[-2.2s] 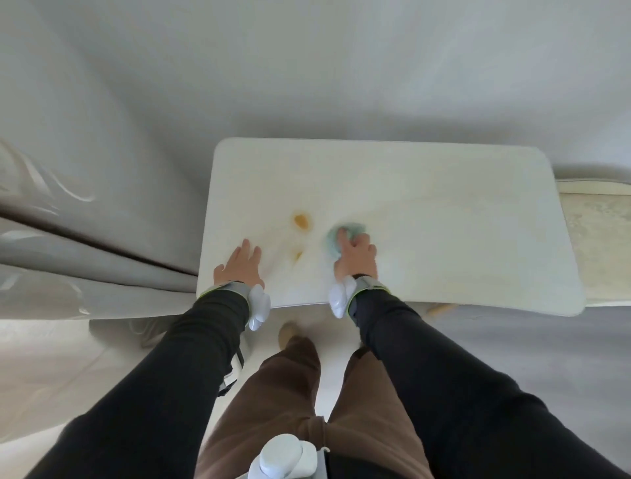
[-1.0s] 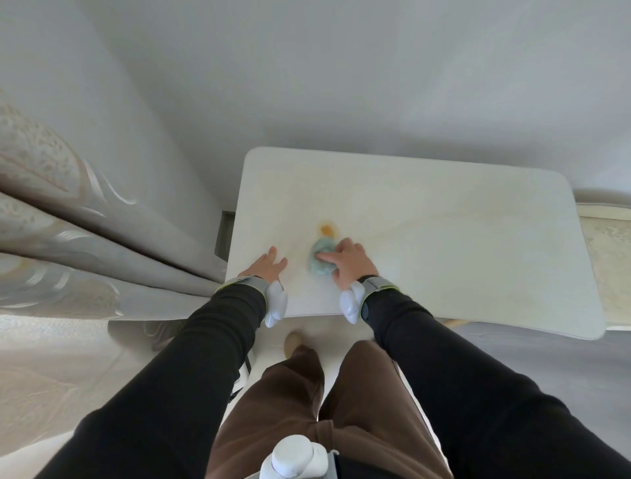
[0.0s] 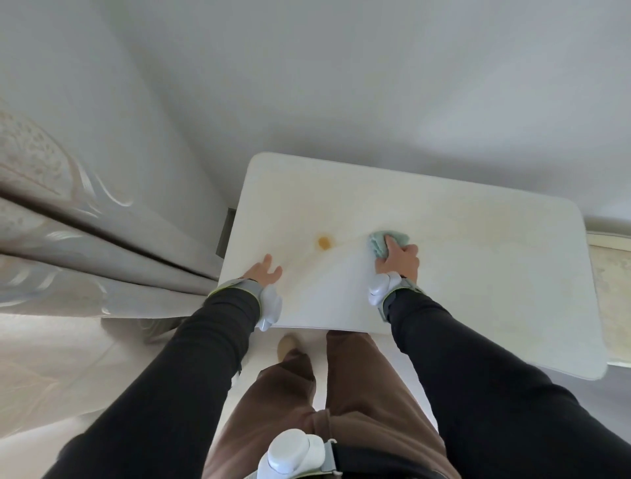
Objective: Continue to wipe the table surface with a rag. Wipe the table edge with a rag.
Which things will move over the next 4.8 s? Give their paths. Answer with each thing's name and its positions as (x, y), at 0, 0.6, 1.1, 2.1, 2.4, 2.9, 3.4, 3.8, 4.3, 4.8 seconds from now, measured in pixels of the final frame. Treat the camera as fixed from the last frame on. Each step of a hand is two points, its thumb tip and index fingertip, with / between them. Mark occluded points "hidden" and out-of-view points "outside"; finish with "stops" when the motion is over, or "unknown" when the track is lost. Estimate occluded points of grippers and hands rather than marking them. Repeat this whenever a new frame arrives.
light green rag: (387, 243) (345, 240) (292, 263) (305, 254) (330, 228) (323, 223) (311, 208) (300, 207) (270, 193) (267, 183)
left hand: (273, 281)/(274, 262) (274, 298)/(278, 267) (274, 298)/(276, 264) (281, 264)/(280, 241) (307, 221)/(298, 232) (311, 218)/(295, 220) (294, 204)/(296, 221) (279, 209)/(276, 222) (253, 213)/(235, 186) (264, 198)/(260, 181)
right hand: (382, 258)/(385, 240) (355, 254)/(341, 237) (306, 276)/(285, 262) (320, 264)/(300, 254) (338, 229)/(333, 226) (336, 209)/(331, 215) (329, 196)/(332, 203) (325, 191)/(328, 186) (293, 172)/(292, 161) (273, 188)/(266, 165)

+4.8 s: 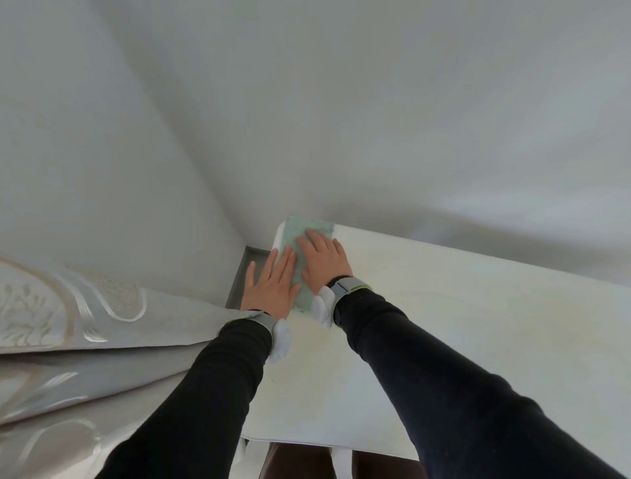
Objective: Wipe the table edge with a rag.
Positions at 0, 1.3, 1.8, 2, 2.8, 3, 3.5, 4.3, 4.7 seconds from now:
light green rag: (301, 257) (412, 258) (539, 289) (580, 301) outside outside (571, 350) (383, 318) (300, 306)
left hand: (298, 280)/(292, 252) (409, 297)/(394, 266) (539, 331)/(518, 295) (579, 340)/(561, 304) outside outside (551, 387)/(542, 347) (370, 357)/(358, 322) (292, 345)/(279, 314)
right hand: (307, 262)/(301, 234) (402, 270)/(398, 244) (525, 301)/(518, 273) (565, 310)/(560, 282) outside outside (546, 353)/(559, 323) (369, 325)/(375, 292) (290, 315)/(293, 282)

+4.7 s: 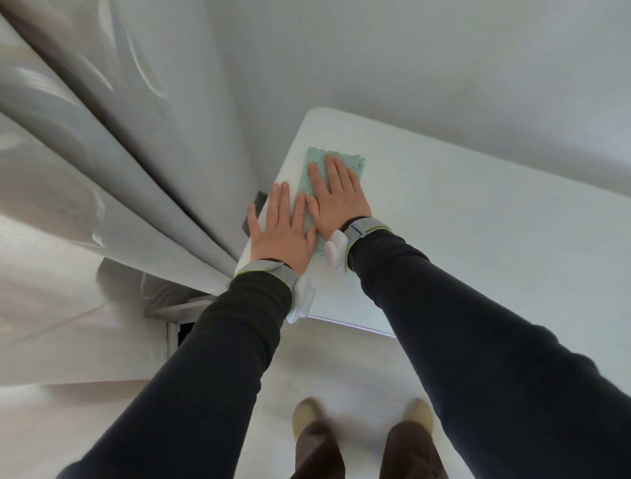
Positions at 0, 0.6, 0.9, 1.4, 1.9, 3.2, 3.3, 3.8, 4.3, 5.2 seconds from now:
light green rag: (321, 183) (284, 207) (322, 231) (474, 268) outside outside (622, 370) (437, 310) (301, 275) (265, 309)
left hand: (309, 221)/(298, 188) (270, 256)/(254, 223) (308, 285)/(291, 250) (460, 320)/(447, 281) outside/(622, 327) (621, 431)/(619, 382) (583, 416)/(580, 367) (401, 358)/(395, 314) (266, 329)/(258, 289) (263, 327)/(255, 317)
right hand: (310, 193)/(316, 161) (270, 226)/(268, 193) (310, 252)/(309, 217) (456, 288)/(461, 251) (624, 336)/outside (617, 394)/outside (581, 379)/(604, 345) (406, 326)/(428, 290) (278, 301)/(293, 262) (276, 312)/(270, 268)

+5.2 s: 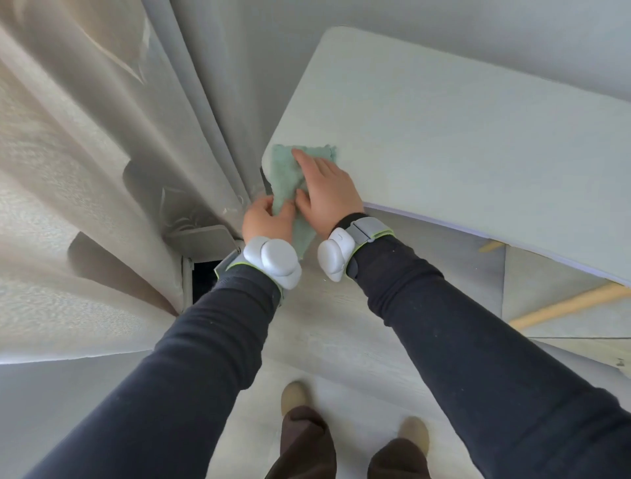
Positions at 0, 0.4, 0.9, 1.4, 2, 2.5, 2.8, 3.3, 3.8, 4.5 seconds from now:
light green rag: (292, 186) (339, 204) (416, 268) (464, 284) (514, 296) (518, 281) (483, 258) (497, 263) (518, 270) (568, 282)
left hand: (291, 200)/(281, 198) (335, 237)/(343, 220) (401, 251)/(399, 242) (447, 271)/(461, 260) (509, 271)/(512, 270) (476, 256)/(489, 214) (459, 240)/(482, 208) (460, 236)/(482, 210) (459, 237)/(482, 209) (494, 263)/(527, 228)
right hand: (303, 187)/(297, 145) (354, 225)/(346, 217) (414, 254)/(432, 283) (470, 285)/(482, 284) (533, 272)/(529, 277) (516, 287)/(526, 275) (485, 264)/(494, 257) (502, 260)/(510, 262) (521, 263)/(533, 270) (571, 274)/(581, 283)

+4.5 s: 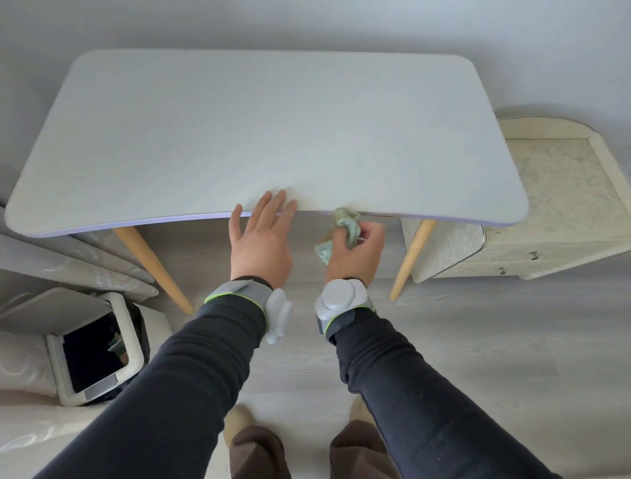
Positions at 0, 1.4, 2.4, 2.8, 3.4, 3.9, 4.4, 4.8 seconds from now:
light green rag: (341, 232) (453, 238) (485, 239) (434, 236) (313, 232) (151, 242) (50, 219) (69, 209)
left hand: (269, 238)/(288, 195) (360, 237)/(383, 200) (403, 228)/(419, 202) (393, 228)/(414, 197) (234, 238)/(239, 191) (107, 242)/(114, 219) (20, 219)/(29, 205) (23, 230)/(34, 185)
right hand: (341, 224)/(351, 228) (450, 231)/(465, 230) (491, 233)/(501, 236) (441, 225)/(450, 228) (318, 222)/(325, 221) (148, 230)/(161, 229) (60, 194)/(63, 197) (79, 174)/(98, 164)

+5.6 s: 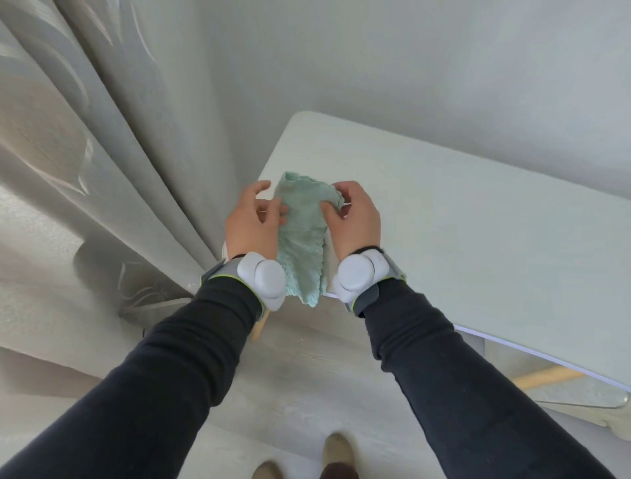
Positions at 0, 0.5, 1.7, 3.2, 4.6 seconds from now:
light green rag: (303, 233) (286, 223) (385, 235) outside (383, 177)
left hand: (274, 195)/(274, 186) (276, 255)/(272, 234) (379, 274)/(361, 236) outside (370, 202)/(366, 174)
right hand: (325, 203)/(331, 190) (289, 224)/(287, 199) (375, 246)/(373, 215) outside (372, 186)/(378, 160)

